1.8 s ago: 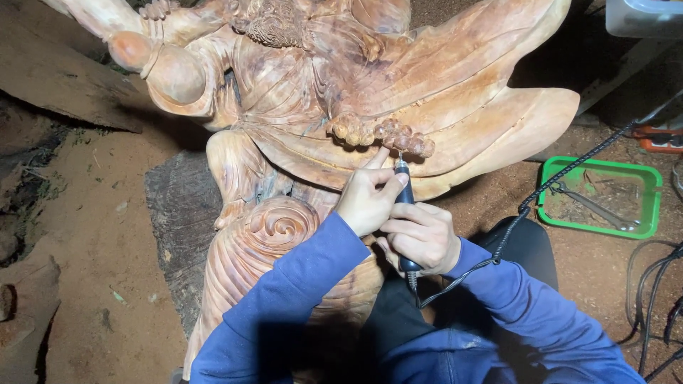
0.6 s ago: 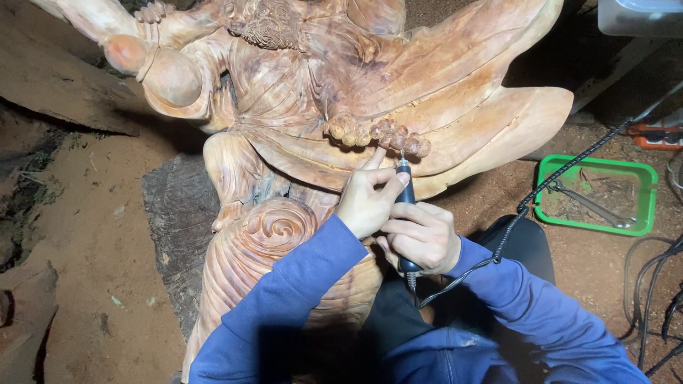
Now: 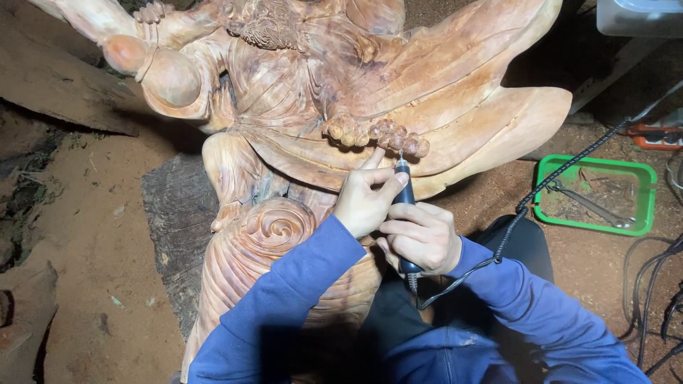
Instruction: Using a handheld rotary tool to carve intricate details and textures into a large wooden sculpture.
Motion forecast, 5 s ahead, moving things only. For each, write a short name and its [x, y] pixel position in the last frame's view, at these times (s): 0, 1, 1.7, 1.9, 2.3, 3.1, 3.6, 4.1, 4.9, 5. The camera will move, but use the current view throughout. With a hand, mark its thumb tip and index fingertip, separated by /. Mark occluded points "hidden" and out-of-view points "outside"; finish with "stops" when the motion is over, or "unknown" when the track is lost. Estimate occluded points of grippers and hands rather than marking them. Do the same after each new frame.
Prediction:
black corded rotary carving tool: [406, 214] [406, 226] [409, 224] [408, 220] [408, 219] [412, 224] [407, 221] [385, 214] stops
left hand: [408, 182]/[414, 189] [410, 188]/[415, 193] [416, 181]/[425, 191] [417, 182]/[424, 191] [414, 177]/[423, 186] [408, 183]/[416, 183] [401, 183]/[410, 178] [392, 176]/[401, 172] stops
right hand: [382, 239]/[391, 247] [377, 252]/[388, 258] [385, 241]/[394, 249] [384, 237]/[393, 247] [383, 236]/[393, 246] [388, 248]/[395, 254] [384, 245]/[392, 251] [354, 237]/[368, 240] [343, 233]/[362, 236] [343, 233]/[363, 235]

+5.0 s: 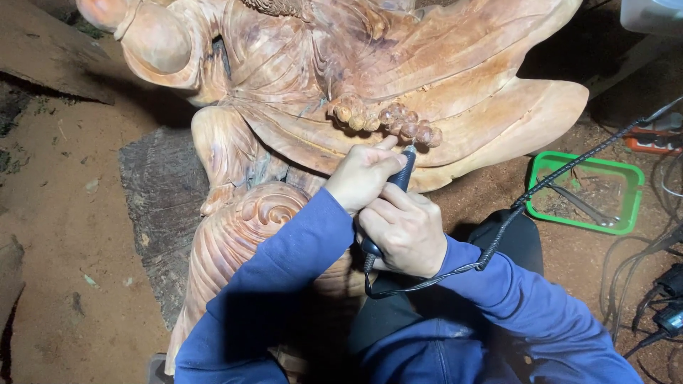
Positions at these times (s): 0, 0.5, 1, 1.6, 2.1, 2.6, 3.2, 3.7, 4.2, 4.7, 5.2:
black corded rotary carving tool: [390, 202] [391, 203] [392, 205] [395, 207] [400, 207] [403, 207] [402, 209] [400, 207] [399, 206] [398, 205] [396, 201]
left hand: [405, 161]/[414, 161] [405, 163]/[412, 162] [405, 165]/[412, 165] [405, 167]/[412, 168] [410, 172]/[415, 166] [415, 172]/[418, 165] [411, 172]/[417, 163] [410, 169]/[417, 161] [409, 166]/[414, 161] stops
right hand: [351, 225]/[370, 228] [352, 228]/[370, 228] [355, 234]/[371, 230] [362, 229]/[374, 229] [371, 237]/[382, 235] [376, 235]/[386, 237] [372, 238]/[382, 239] [369, 240]/[381, 238] [367, 236]/[381, 236] stops

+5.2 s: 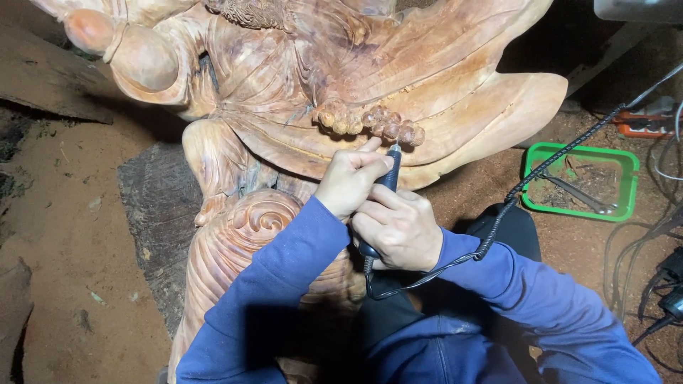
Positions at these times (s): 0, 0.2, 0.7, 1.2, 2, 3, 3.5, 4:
black corded rotary carving tool: [381, 201] [378, 199] [374, 196] [375, 198] [380, 200] [402, 208] [407, 212] [390, 223]
left hand: [391, 162]/[399, 159] [390, 159]/[398, 157] [388, 158]/[396, 153] [389, 160]/[397, 156] [392, 162]/[400, 156] [396, 166]/[401, 160] [400, 171]/[407, 166] [367, 170]/[392, 175]
right hand: [347, 235]/[364, 231] [343, 230]/[360, 227] [337, 228]/[351, 221] [340, 230]/[352, 223] [344, 234]/[359, 228] [377, 231]/[385, 237] [384, 235]/[391, 242] [409, 267]/[413, 245]

